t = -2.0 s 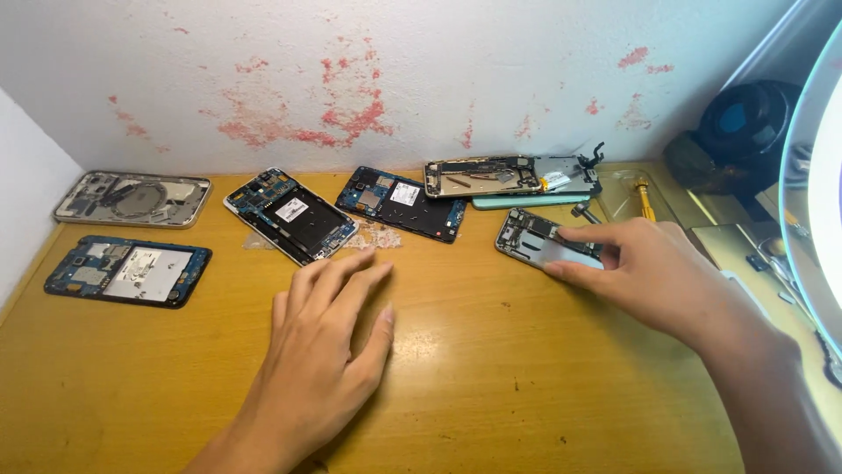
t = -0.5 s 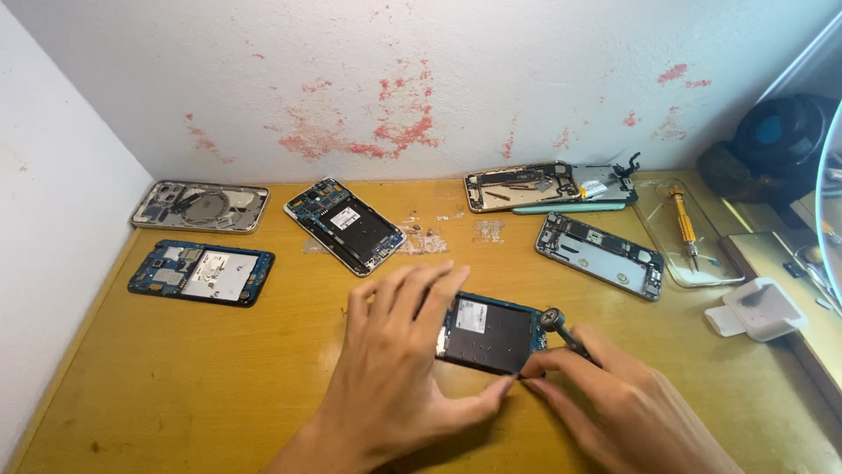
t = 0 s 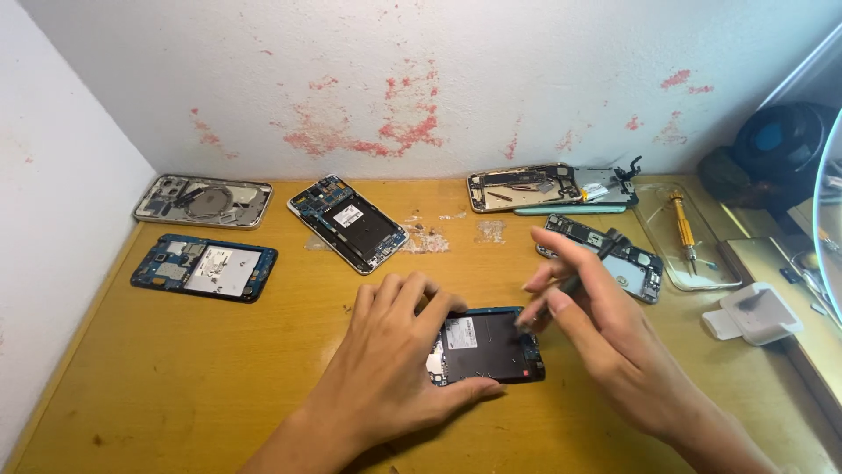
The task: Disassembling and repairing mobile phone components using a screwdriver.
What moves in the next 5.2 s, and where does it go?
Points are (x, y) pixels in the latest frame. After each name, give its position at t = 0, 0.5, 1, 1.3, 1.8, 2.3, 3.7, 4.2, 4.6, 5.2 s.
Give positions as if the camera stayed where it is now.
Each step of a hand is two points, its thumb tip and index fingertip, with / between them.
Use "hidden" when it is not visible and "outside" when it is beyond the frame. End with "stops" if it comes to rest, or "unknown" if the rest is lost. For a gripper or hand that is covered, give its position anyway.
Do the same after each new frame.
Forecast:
black phone chassis with blue circuit board: (467, 346) (461, 332) (462, 330) (471, 328) (478, 320) (482, 318) (470, 328) stops
black precision screwdriver: (574, 280) (568, 299) (569, 298) (570, 294) (557, 302) (553, 304) (585, 305) (581, 304) (570, 303) (571, 296)
left hand: (495, 398)/(456, 312) (488, 379)/(458, 298) (484, 378)/(459, 300) (488, 361)/(467, 315) (475, 356)/(461, 345) (474, 353)/(470, 336) (491, 373)/(469, 296) stops
right hand: (553, 296)/(535, 236) (538, 312)/(588, 232) (539, 306)/(590, 236) (535, 302)/(591, 234) (522, 312)/(577, 245) (518, 314)/(574, 248) (556, 307)/(612, 247) (549, 305)/(602, 247) (537, 313)/(575, 259) (548, 304)/(582, 243)

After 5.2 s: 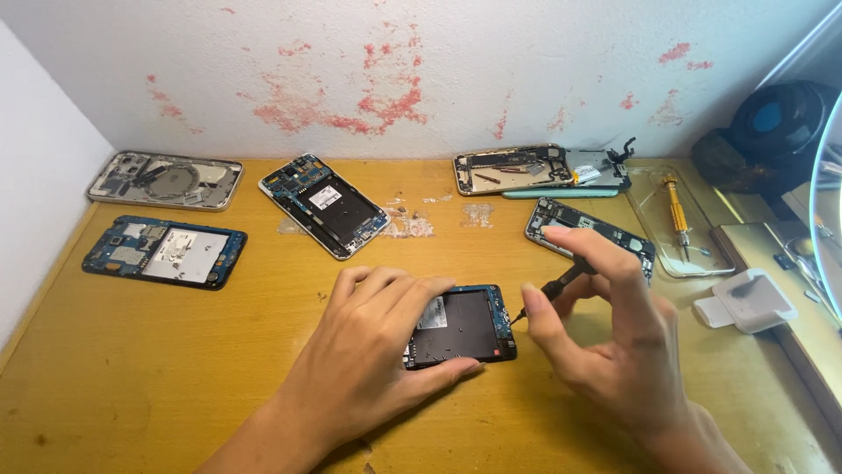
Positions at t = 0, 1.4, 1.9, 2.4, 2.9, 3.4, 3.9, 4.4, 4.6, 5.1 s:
black phone chassis with blue circuit board: (447, 327) (445, 326) (445, 326) (441, 325) (452, 323) (463, 325) (464, 327) (464, 329) (463, 334) (444, 326)
black precision screwdriver: (555, 287) (549, 290) (549, 289) (528, 307) (541, 300) (539, 300) (536, 302) (533, 305) (529, 304) (567, 269)
left hand: (472, 372)/(448, 289) (466, 370)/(443, 290) (468, 373)/(445, 296) (467, 373)/(447, 289) (451, 353)/(441, 318) (446, 348)/(441, 331) (443, 348)/(447, 331) (445, 347)/(448, 327) (446, 341)/(439, 327) (465, 364)/(451, 290)
right hand: (531, 296)/(568, 230) (520, 297)/(555, 239) (520, 298)/(554, 239) (494, 325)/(545, 256) (507, 310)/(562, 243) (508, 311)/(563, 247) (504, 314)/(557, 248) (502, 319)/(551, 255) (502, 322)/(549, 253) (537, 280)/(614, 203)

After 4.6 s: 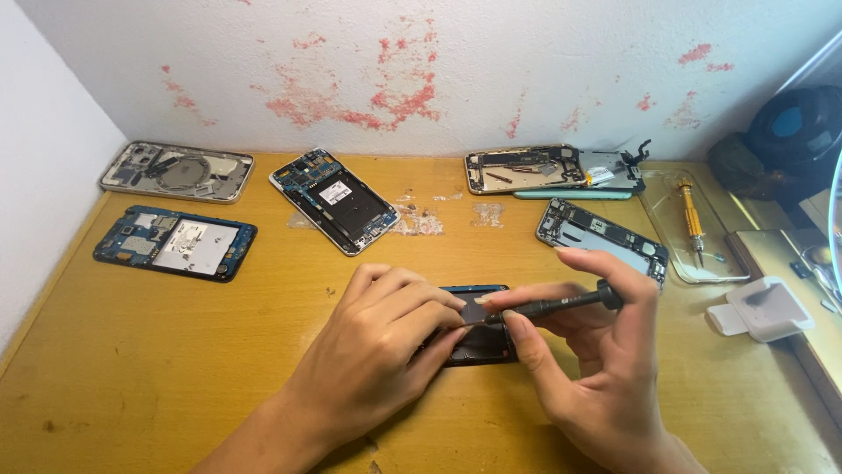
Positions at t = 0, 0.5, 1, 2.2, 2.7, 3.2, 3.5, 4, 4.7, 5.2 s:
black phone chassis with blue circuit board: (476, 334) (458, 326) stops
black precision screwdriver: (545, 307) (584, 272) (574, 276) (564, 271) (555, 285) (561, 276) (567, 275) (567, 270) (566, 270) (565, 287)
left hand: (460, 341)/(453, 327) (478, 365)/(466, 290) (480, 368)/(461, 293) (481, 370)/(463, 293) (480, 371)/(460, 295) (479, 369)/(461, 293) (479, 369)/(458, 294) (480, 371)/(462, 294) (477, 375)/(460, 294) (474, 375)/(461, 293)
right hand: (516, 324)/(567, 256) (553, 282)/(634, 207) (548, 284)/(613, 213) (530, 284)/(584, 211) (527, 290)/(576, 233) (544, 284)/(584, 216) (540, 281)/(585, 220) (537, 283)/(582, 223) (544, 286)/(585, 214) (529, 304)/(609, 223)

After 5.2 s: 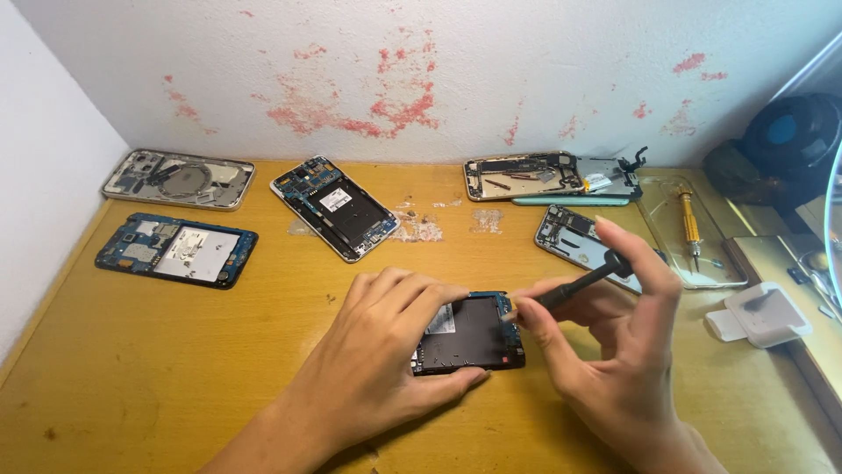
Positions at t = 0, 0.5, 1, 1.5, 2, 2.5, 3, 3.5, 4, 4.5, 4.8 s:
black precision screwdriver: (563, 294) (524, 316) (543, 304) (541, 303) (541, 308) (585, 269) (573, 274) (550, 275) (554, 268) stops
left hand: (473, 381)/(460, 300) (476, 381)/(458, 304) (457, 359)/(448, 336) (456, 355)/(449, 337) (454, 354)/(453, 334) (475, 385)/(460, 297) (482, 396)/(468, 302) stops
right hand: (528, 310)/(606, 231) (490, 345)/(535, 261) (511, 320)/(575, 243) (508, 321)/(569, 247) (505, 332)/(563, 260) (549, 278)/(635, 204) (537, 284)/(603, 218) (526, 288)/(559, 227) (533, 281)/(566, 214) (531, 287)/(563, 220) (539, 285)/(570, 219)

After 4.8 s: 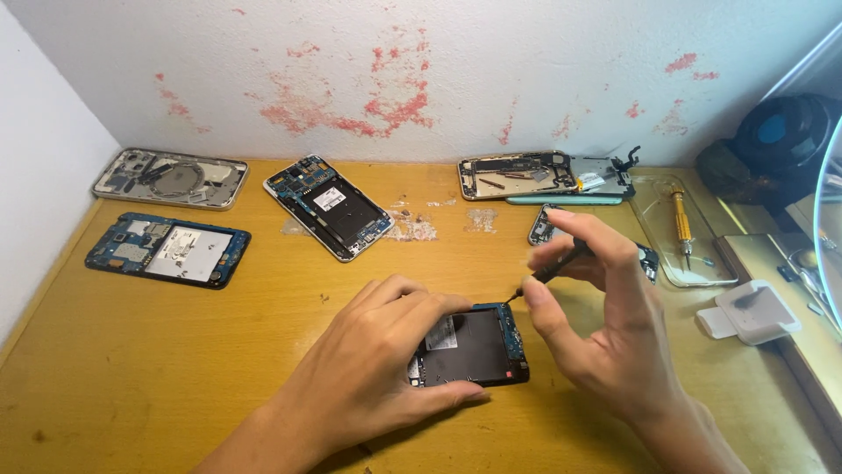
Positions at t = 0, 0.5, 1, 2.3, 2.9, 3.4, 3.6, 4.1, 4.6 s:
black phone chassis with blue circuit board: (457, 345) (457, 345) (457, 344) (459, 342) (471, 342) (472, 344) (472, 344) stops
black precision screwdriver: (550, 270) (550, 271) (549, 270) (541, 302) (537, 300) (539, 300) (539, 302) (540, 307) (538, 311)
left hand: (475, 400)/(465, 306) (475, 397)/(462, 304) (474, 397)/(461, 305) (468, 392)/(454, 334) (454, 369)/(449, 356) (457, 368)/(449, 355) (456, 369)/(450, 356) (457, 364)/(458, 345) (454, 368)/(447, 347)
right hand: (532, 284)/(562, 218) (531, 286)/(556, 223) (521, 282)/(557, 218) (512, 311)/(559, 232) (508, 312)/(565, 233) (509, 313)/(564, 238) (508, 314)/(565, 240) (509, 317)/(571, 247) (505, 325)/(565, 254)

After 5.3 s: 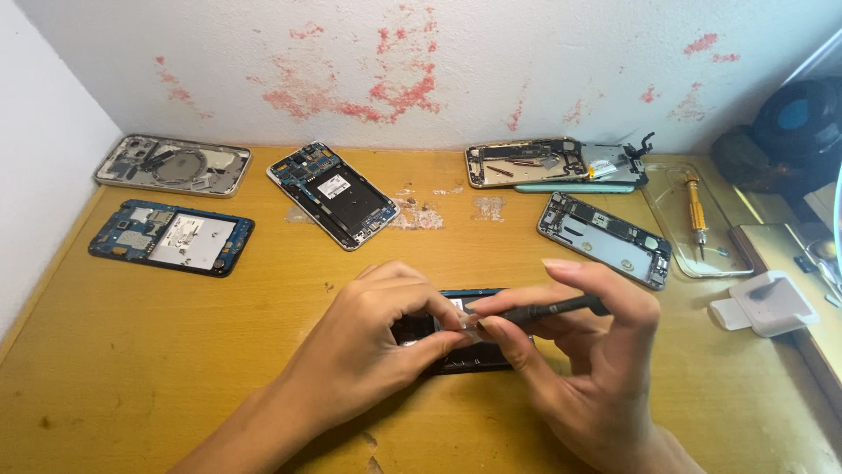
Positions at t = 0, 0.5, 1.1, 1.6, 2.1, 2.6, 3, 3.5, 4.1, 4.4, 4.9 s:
black phone chassis with blue circuit board: (460, 332) (463, 329) (464, 327) (463, 327) (476, 322) (480, 315) (476, 313) (476, 313) (474, 307) stops
black precision screwdriver: (542, 311) (549, 244) (534, 252) (524, 255) (547, 247) (552, 233) (550, 232) (544, 232) (562, 229) (543, 254) (548, 245)
left hand: (460, 344)/(449, 327) (487, 365)/(456, 279) (490, 377)/(457, 293) (490, 377)/(454, 297) (442, 370)/(429, 286) (446, 362)/(433, 278) (445, 359)/(433, 280) (444, 359)/(432, 277) (442, 352)/(428, 278) (442, 345)/(426, 268) (448, 345)/(438, 297)
right hand: (496, 331)/(562, 269) (512, 253)/(582, 184) (504, 260)/(560, 193) (500, 268)/(545, 201) (507, 253)/(563, 193) (540, 245)/(567, 171) (533, 243)/(560, 175) (520, 246)/(550, 176) (532, 243)/(586, 174) (518, 266)/(547, 184) (520, 253)/(576, 172)

